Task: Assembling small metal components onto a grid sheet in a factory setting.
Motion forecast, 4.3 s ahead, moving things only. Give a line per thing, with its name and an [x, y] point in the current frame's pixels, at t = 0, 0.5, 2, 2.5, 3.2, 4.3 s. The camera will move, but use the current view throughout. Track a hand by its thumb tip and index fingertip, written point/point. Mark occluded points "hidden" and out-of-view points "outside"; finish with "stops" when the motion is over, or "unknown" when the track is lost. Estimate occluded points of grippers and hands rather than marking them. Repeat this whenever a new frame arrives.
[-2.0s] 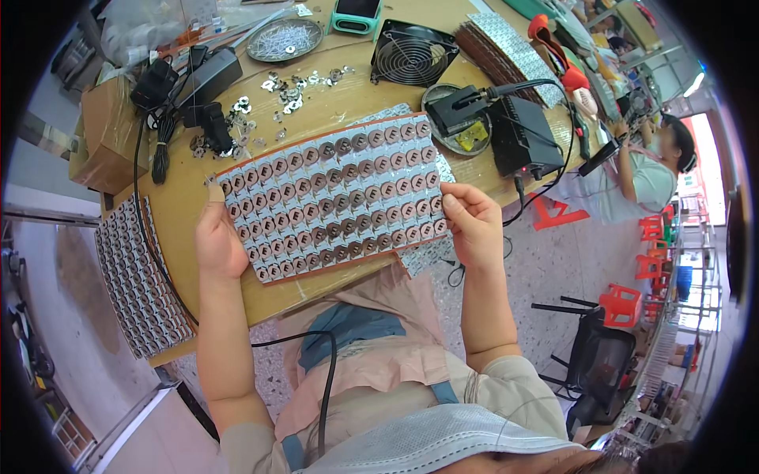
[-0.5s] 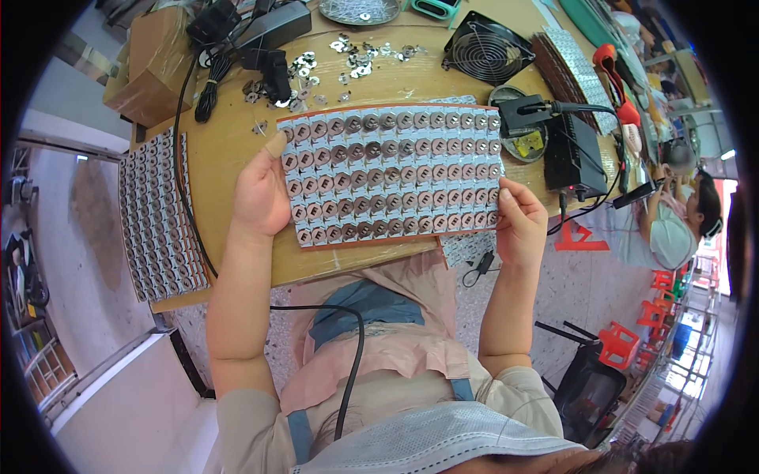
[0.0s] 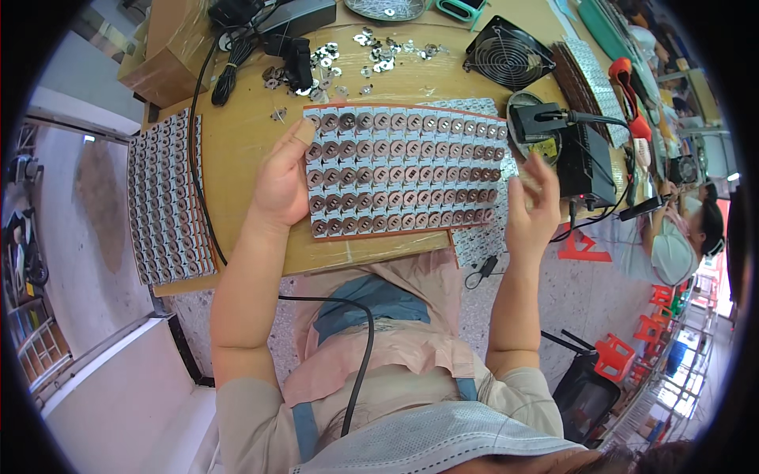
orange-edged grid sheet with round metal components: [407, 172] [399, 168] [399, 162] [398, 158] [398, 159] [409, 161]
left hand: [303, 123]/[338, 109] [314, 120]/[345, 105] [303, 119]/[337, 98] [313, 121]/[340, 95] [308, 115]/[339, 100] [292, 111]/[333, 92]
right hand: [509, 176]/[525, 154] [429, 147]/[421, 103] [374, 160]/[348, 91] [382, 155]/[360, 77] [358, 159]/[333, 71] [513, 160]/[506, 141]

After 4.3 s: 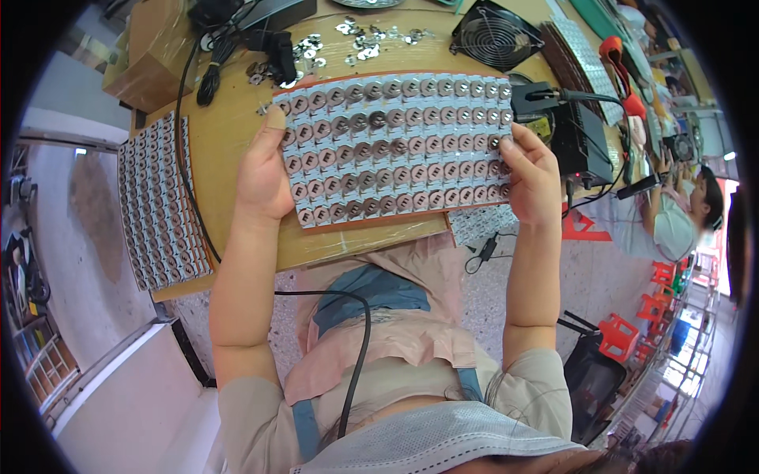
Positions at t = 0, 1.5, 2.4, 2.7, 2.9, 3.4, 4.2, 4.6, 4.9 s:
orange-edged grid sheet with round metal components: [398, 147] [413, 151] [412, 144] [400, 137] [396, 135] [405, 116] [406, 109] [410, 101] [413, 95]
left hand: [277, 104]/[317, 82] [275, 109]/[314, 92] [276, 118]/[309, 99] [281, 115]/[313, 94] [281, 117]/[308, 95] [295, 127]/[324, 98] [299, 122]/[339, 101] [312, 140]/[347, 106] [336, 159]/[348, 106]
right hand: [506, 141]/[497, 123] [523, 158]/[503, 135] [504, 162]/[495, 128] [488, 155]/[488, 124] [479, 157]/[485, 125] [485, 144]/[500, 113] [486, 135]/[499, 105] [490, 130]/[502, 104] [492, 129]/[505, 103]

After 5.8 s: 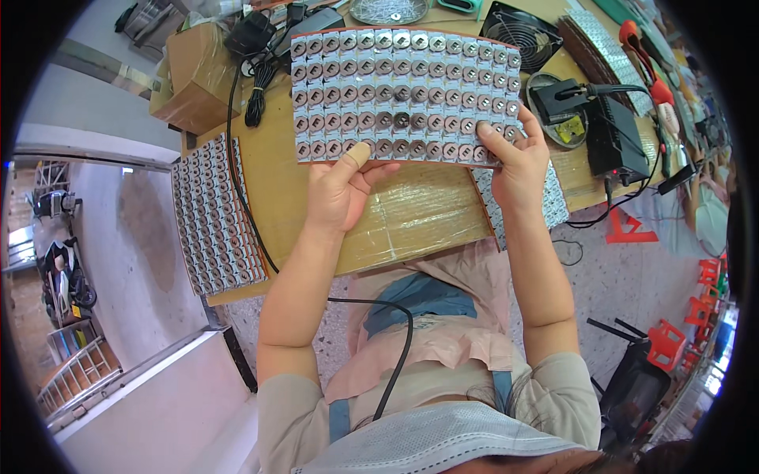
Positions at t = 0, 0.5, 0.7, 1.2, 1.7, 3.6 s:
orange-edged grid sheet with round metal components: [408, 95] [383, 101] [375, 100] [362, 103] [359, 104] [442, 165]
left hand: [360, 149]/[365, 124] [373, 154]/[378, 131] [383, 154]/[381, 129] [377, 153]/[368, 127] [386, 158]/[376, 133] [326, 130]/[351, 113]
right hand: [483, 128]/[506, 102] [457, 138]/[482, 107] [438, 153]/[470, 111] [448, 158]/[453, 118] [448, 158]/[451, 119] [549, 171]/[529, 146]

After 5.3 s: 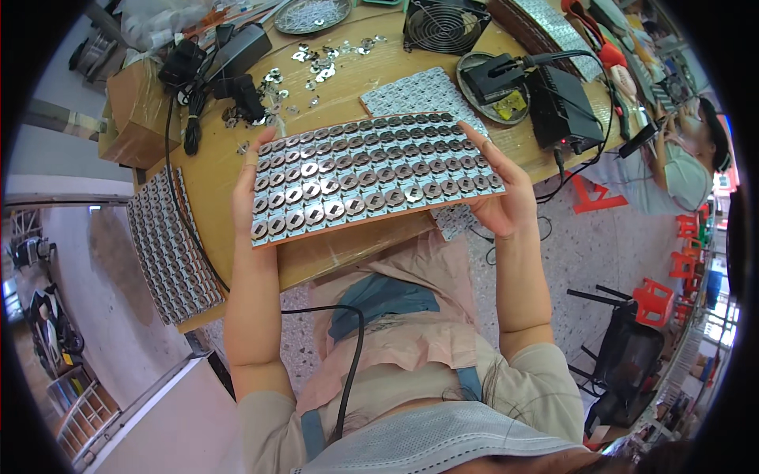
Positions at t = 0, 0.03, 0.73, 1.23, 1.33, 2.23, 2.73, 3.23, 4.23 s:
orange-edged grid sheet with round metal components: [372, 167] [372, 167] [367, 165] [366, 161] [367, 160] [366, 160] [363, 158] stops

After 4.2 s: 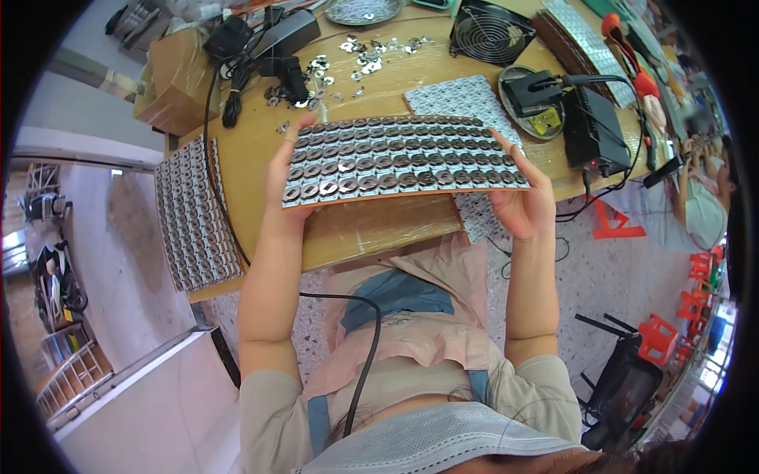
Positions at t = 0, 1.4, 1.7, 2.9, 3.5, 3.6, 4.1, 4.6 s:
orange-edged grid sheet with round metal components: [400, 152] [398, 145] [395, 149] [396, 176] [415, 162] stops
left hand: [296, 127]/[318, 117] [293, 129]/[317, 118] [285, 129]/[313, 115] [313, 133]/[353, 120] [304, 129]/[341, 109] [303, 129]/[341, 109] [297, 128]/[338, 112] [296, 126]/[337, 113]
right hand: [518, 149]/[490, 131] [518, 142]/[489, 126] [513, 148]/[489, 129] [522, 157]/[511, 130] [537, 168]/[525, 137] [538, 169]/[525, 137] [532, 175]/[524, 143] [541, 175]/[522, 137]

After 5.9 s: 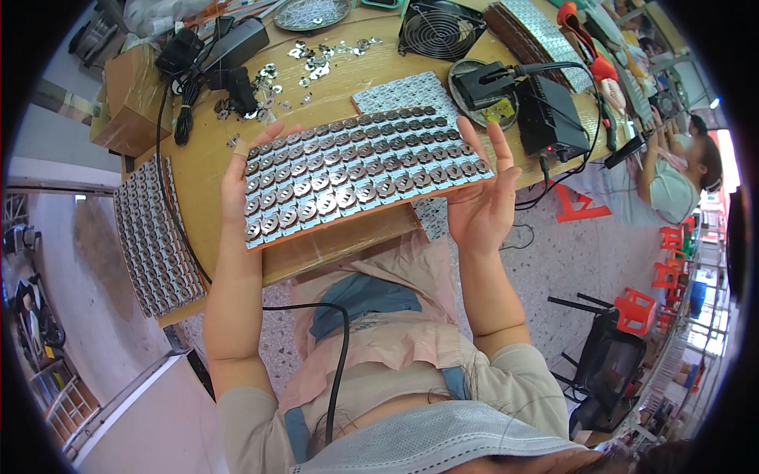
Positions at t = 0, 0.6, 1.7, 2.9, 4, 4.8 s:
orange-edged grid sheet with round metal components: [359, 167] [357, 161] [359, 152] [356, 161] [362, 163] [375, 150]
left hand: [244, 139]/[285, 124] [246, 140]/[286, 124] [251, 138]/[288, 122] [245, 138]/[286, 125] [247, 139]/[286, 125] [247, 155]/[287, 120]

